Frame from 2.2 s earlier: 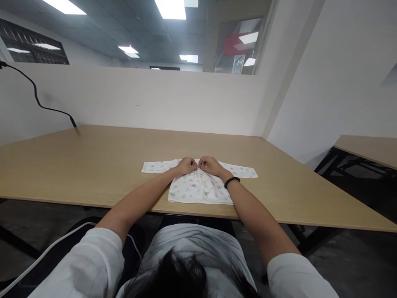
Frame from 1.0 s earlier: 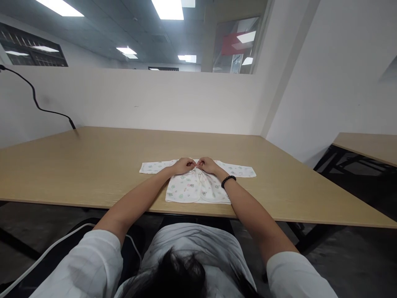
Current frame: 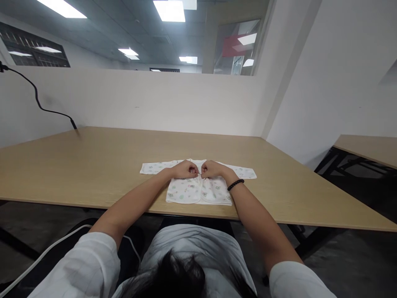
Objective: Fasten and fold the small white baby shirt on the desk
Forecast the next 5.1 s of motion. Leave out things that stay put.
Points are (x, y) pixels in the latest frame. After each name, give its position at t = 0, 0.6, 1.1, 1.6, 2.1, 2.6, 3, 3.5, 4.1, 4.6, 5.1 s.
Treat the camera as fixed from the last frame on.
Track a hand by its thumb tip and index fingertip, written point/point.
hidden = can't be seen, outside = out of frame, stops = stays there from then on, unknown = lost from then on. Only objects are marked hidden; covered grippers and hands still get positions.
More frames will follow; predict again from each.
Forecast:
left hand: (198, 177)/(198, 176) (199, 178)/(195, 178) (198, 178)/(194, 177) (196, 176)/(194, 176) (194, 176)/(193, 176) (195, 175)/(193, 177) (195, 176)/(192, 176) (196, 176)/(196, 171) (198, 180)/(196, 179) (199, 189)/(197, 185) (197, 188)/(195, 185)
right hand: (205, 178)/(205, 177) (201, 176)/(202, 177) (201, 177)/(200, 176) (201, 177)/(199, 176) (199, 176)/(198, 175) (198, 178)/(203, 176) (197, 177)/(203, 176) (196, 176)/(201, 175) (200, 189)/(206, 184) (200, 187)/(202, 184) (200, 189)/(200, 184)

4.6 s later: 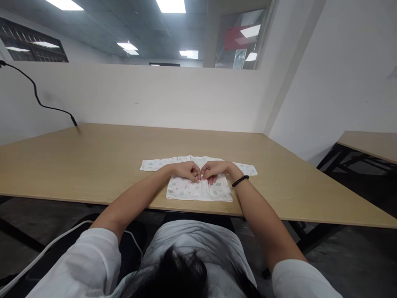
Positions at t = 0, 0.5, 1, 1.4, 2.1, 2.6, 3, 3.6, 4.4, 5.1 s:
left hand: (200, 185)/(198, 182) (198, 185)/(196, 182) (199, 184)/(197, 181) (200, 184)/(197, 182) (199, 181)/(198, 181) (197, 182)/(196, 181) (197, 184)/(194, 179) (200, 178)/(197, 178) (197, 171)/(201, 164) (190, 162)/(187, 154)
right hand: (202, 184)/(203, 181) (202, 185)/(202, 181) (201, 185)/(202, 182) (199, 181)/(202, 182) (201, 184)/(202, 182) (201, 183)/(202, 181) (201, 184)/(203, 181) (201, 185)/(206, 180) (201, 194)/(206, 191) (208, 159)/(209, 160)

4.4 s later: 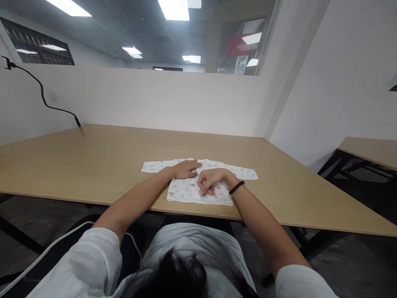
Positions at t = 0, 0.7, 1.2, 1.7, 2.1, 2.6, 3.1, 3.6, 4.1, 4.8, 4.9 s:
small white patterned baby shirt: (198, 180) (199, 179) (198, 180) (201, 172) (198, 157) (198, 168) stops
left hand: (198, 174)/(202, 167) (190, 164)/(188, 156) (173, 167)/(172, 162) (165, 160)/(167, 157) (162, 146)/(163, 148) (171, 164)/(165, 161) (158, 170)/(155, 165) (170, 150)/(169, 147) (188, 154)/(191, 147) (188, 171)/(190, 166) (187, 176)/(187, 171)
right hand: (202, 197)/(206, 193) (209, 162)/(209, 163) (216, 164)/(217, 159) (220, 163)/(219, 162) (223, 152)/(225, 162) (225, 165)/(228, 163) (240, 171)/(246, 169) (221, 155)/(220, 151) (213, 156)/(214, 159) (208, 168)/(205, 160) (208, 171)/(206, 165)

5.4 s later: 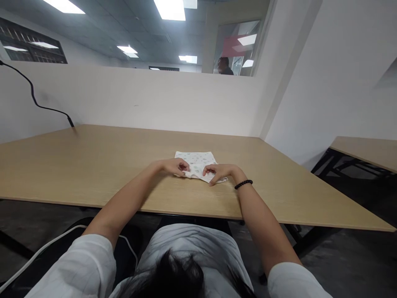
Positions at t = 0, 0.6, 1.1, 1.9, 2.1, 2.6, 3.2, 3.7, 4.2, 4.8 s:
left hand: (184, 177)/(184, 175) (183, 179)/(186, 168) (180, 169)/(184, 167) (182, 157)/(183, 157) (183, 159)/(182, 158) (178, 162)/(178, 154) (178, 160)/(183, 154) (181, 163)/(177, 154) (183, 161)/(177, 151) (180, 155)/(180, 154)
right hand: (212, 187)/(204, 177) (208, 173)/(206, 172) (219, 176)/(214, 173) (213, 160)/(211, 160) (211, 159)/(211, 162) (210, 159)/(209, 157) (210, 160)/(211, 160) (207, 165)/(208, 160) (207, 163)/(210, 154) (207, 160)/(210, 162)

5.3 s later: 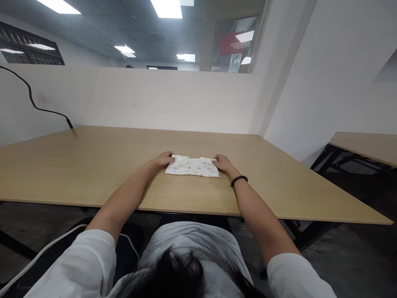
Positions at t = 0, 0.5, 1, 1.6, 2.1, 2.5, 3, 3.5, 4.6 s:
small white patterned baby shirt: (192, 166) (193, 167) (194, 166) (193, 167) (193, 166) (193, 166) (194, 167) (194, 166) (195, 179)
left hand: (177, 159)/(175, 159) (176, 156)/(175, 158) (188, 161)/(189, 152) (193, 168)/(186, 158) (173, 153)/(171, 154) (173, 154)/(172, 157) (174, 154)/(173, 157) (175, 156)/(173, 158) (195, 184)/(194, 173)
right hand: (211, 161)/(213, 161) (210, 160)/(212, 162) (202, 156)/(201, 151) (195, 162)/(199, 158) (216, 158)/(220, 160) (214, 159)/(217, 162) (216, 158)/(218, 160) (215, 160)/(218, 162) (197, 180)/(201, 170)

